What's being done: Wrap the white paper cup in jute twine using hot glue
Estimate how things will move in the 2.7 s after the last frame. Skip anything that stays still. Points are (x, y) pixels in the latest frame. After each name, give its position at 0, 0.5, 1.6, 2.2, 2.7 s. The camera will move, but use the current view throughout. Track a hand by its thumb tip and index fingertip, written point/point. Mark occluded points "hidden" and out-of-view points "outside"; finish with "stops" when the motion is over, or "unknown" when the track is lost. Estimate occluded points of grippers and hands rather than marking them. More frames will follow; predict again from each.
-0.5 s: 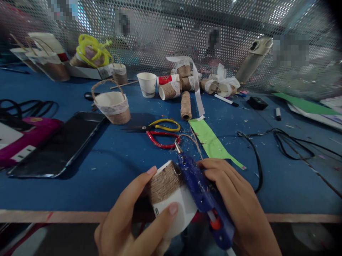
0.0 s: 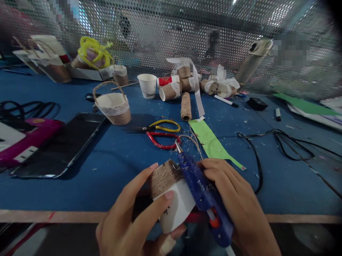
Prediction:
white paper cup half wrapped in twine: (172, 195) (171, 197) (166, 197) (169, 191) (168, 177)
blue hot glue gun: (204, 196) (208, 195) (232, 194) (232, 207) (226, 208)
left hand: (169, 216)/(165, 196) (158, 222)/(161, 195) (151, 230)/(156, 189) (155, 212)/(159, 182) (168, 193)/(160, 159)
right hand: (209, 186)/(199, 183) (215, 182)/(203, 182) (223, 180)/(222, 186) (219, 191)/(228, 200) (216, 182)/(227, 202)

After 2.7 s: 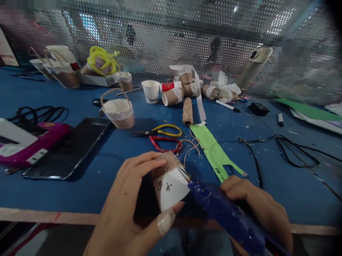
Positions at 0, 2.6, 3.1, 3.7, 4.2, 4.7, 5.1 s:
white paper cup half wrapped in twine: (169, 181) hidden hidden hidden (160, 184) stops
blue hot glue gun: (227, 215) (222, 217) (222, 216) (221, 216) (219, 217) stops
right hand: (217, 188)/(228, 208) (228, 198)/(216, 209) (230, 195)/(216, 207) (227, 194)/(216, 207) (222, 195)/(212, 208) (226, 197)/(215, 208) (222, 199)/(213, 209)

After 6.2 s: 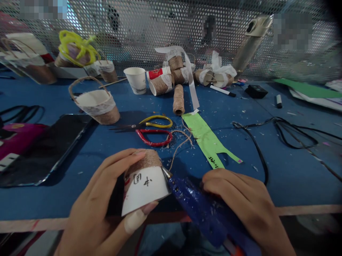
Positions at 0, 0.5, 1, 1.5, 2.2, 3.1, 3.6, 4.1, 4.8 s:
white paper cup half wrapped in twine: (145, 180) (145, 180) (145, 180) (145, 180) (144, 180) (144, 181) (144, 183) (144, 183) (144, 195)
left hand: (140, 195)/(141, 159) (151, 200)/(143, 162) (138, 197)/(141, 158) (142, 198)/(141, 157) (140, 194)/(139, 157) (142, 195)/(141, 159) (139, 196)/(140, 161) (139, 201)/(140, 161) (133, 213)/(138, 168)
right hand: (201, 191)/(200, 196) (212, 185)/(205, 202) (212, 187)/(205, 201) (211, 186)/(204, 201) (210, 185)/(203, 199) (212, 184)/(203, 201) (211, 184)/(203, 201) (209, 185)/(203, 201) (209, 182)/(202, 203)

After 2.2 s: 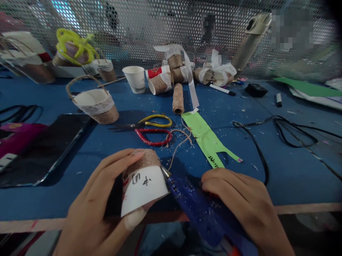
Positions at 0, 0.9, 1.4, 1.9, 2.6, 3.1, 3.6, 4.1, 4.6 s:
white paper cup half wrapped in twine: (143, 180) (143, 181) (143, 182) (143, 183) (144, 194) (141, 192) (141, 193) (140, 191) (137, 181)
blue hot glue gun: (204, 211) (204, 212) (203, 211) (202, 211) (201, 210) (202, 209) (206, 203) (209, 206) (216, 215)
left hand: (139, 194)/(138, 156) (141, 195)/(140, 159) (138, 196)/(139, 160) (138, 201)/(139, 161) (132, 213)/(137, 168) (136, 208)/(139, 166) (133, 213)/(136, 169) (136, 221)/(130, 163) (126, 199)/(126, 154)
right hand: (210, 185)/(203, 199) (212, 183)/(202, 201) (210, 183)/(203, 201) (208, 185)/(202, 200) (209, 181)/(201, 202) (211, 186)/(202, 197) (214, 187)/(208, 196) (214, 182)/(217, 204) (213, 192)/(218, 211)

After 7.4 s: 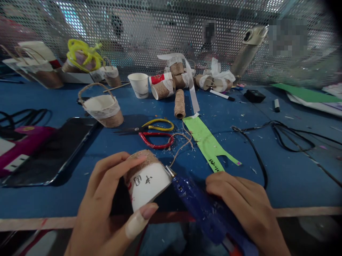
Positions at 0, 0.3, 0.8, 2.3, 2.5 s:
right hand: (215, 191)/(207, 202) (210, 197)/(205, 202) (213, 191)/(206, 202) (209, 190)/(203, 203) (212, 190)/(205, 204)

